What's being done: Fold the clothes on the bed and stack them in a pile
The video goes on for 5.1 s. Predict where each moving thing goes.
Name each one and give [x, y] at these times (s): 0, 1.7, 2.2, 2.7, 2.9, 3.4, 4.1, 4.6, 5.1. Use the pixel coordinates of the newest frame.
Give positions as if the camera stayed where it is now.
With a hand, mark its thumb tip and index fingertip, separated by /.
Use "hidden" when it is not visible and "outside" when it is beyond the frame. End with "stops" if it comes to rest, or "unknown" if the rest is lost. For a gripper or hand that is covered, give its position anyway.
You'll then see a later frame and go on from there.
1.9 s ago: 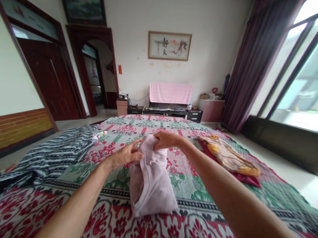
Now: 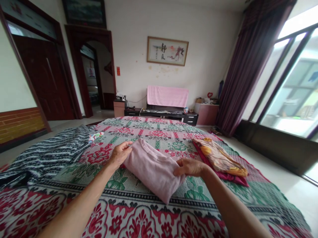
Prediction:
pale pink shirt: [153, 168] hidden [219, 151] stops
left hand: [133, 149]/[133, 144] [177, 154]/[179, 149] [151, 156]/[152, 152] [136, 160]/[139, 157] [123, 163]/[128, 161] [117, 165]/[122, 165] [116, 165]/[120, 163] stops

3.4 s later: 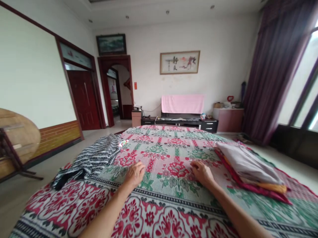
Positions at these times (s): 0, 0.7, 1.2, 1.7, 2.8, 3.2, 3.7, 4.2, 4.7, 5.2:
left hand: [143, 168]/[147, 169] [142, 169]/[144, 168] [143, 167]/[144, 167] [143, 167]/[145, 167] [142, 166]/[145, 166] [142, 166]/[145, 167] [142, 166]/[145, 167] [140, 166]/[143, 166] [107, 158]/[99, 151] [89, 151]/[88, 154]

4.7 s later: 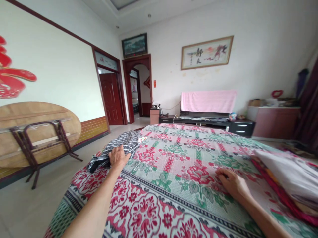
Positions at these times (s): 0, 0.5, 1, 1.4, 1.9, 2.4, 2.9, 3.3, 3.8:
black and white striped sweater: [119, 145] [120, 147] [150, 153] [159, 168] [158, 167] [158, 166] [178, 171] stops
left hand: [128, 152]/[122, 145] [114, 144]/[113, 146] [170, 152]/[172, 150] [139, 152]/[139, 151] [133, 155]/[132, 152] [135, 154]/[135, 151] [150, 155]/[151, 153] [148, 166]/[149, 159] [147, 157]/[148, 154]
right hand: [220, 174]/[216, 174] [220, 174]/[216, 175] [221, 175]/[216, 175] [220, 174]/[216, 174] [196, 194]/[190, 170] [200, 183]/[190, 177] [243, 168]/[239, 162] [197, 189]/[195, 181] [201, 188]/[190, 182]

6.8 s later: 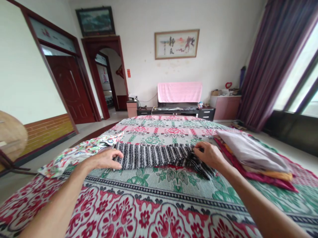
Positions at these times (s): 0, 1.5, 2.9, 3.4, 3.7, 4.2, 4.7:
black and white striped sweater: [158, 156] [160, 154] [173, 191] [158, 140] [158, 131] [156, 134] [157, 133]
left hand: [120, 165]/[123, 158] [121, 148]/[122, 143] [72, 138]/[75, 131] [125, 107]/[120, 103] [126, 122]/[124, 116] [122, 150]/[123, 147] [120, 145]/[121, 141]
right hand: [195, 149]/[195, 149] [209, 150]/[205, 150] unknown

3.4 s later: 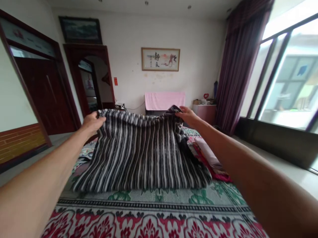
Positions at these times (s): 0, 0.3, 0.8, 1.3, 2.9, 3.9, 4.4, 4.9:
black and white striped sweater: [142, 152] [143, 142] [141, 145] [142, 144] [141, 169] [141, 169] [140, 169] [144, 168]
left hand: [108, 121]/[104, 117] [109, 135]/[108, 129] [105, 164]/[106, 161] [102, 159]/[104, 154] [94, 169]/[93, 173] [101, 169]/[99, 168] unknown
right hand: [177, 117]/[177, 115] [182, 130]/[181, 123] [170, 161]/[169, 155] [179, 147]/[176, 147] [185, 159]/[182, 159] [188, 160]/[185, 159] [187, 158]/[188, 154] [188, 160]/[186, 156]

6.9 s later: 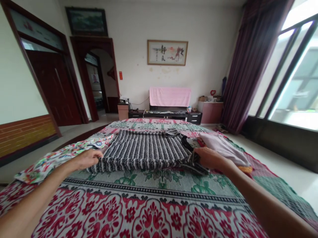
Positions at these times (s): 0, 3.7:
black and white striped sweater: [147, 151] [148, 160]
left hand: [97, 161]/[102, 161] [105, 154]/[107, 152]
right hand: [202, 158]/[195, 157] [193, 158]/[188, 151]

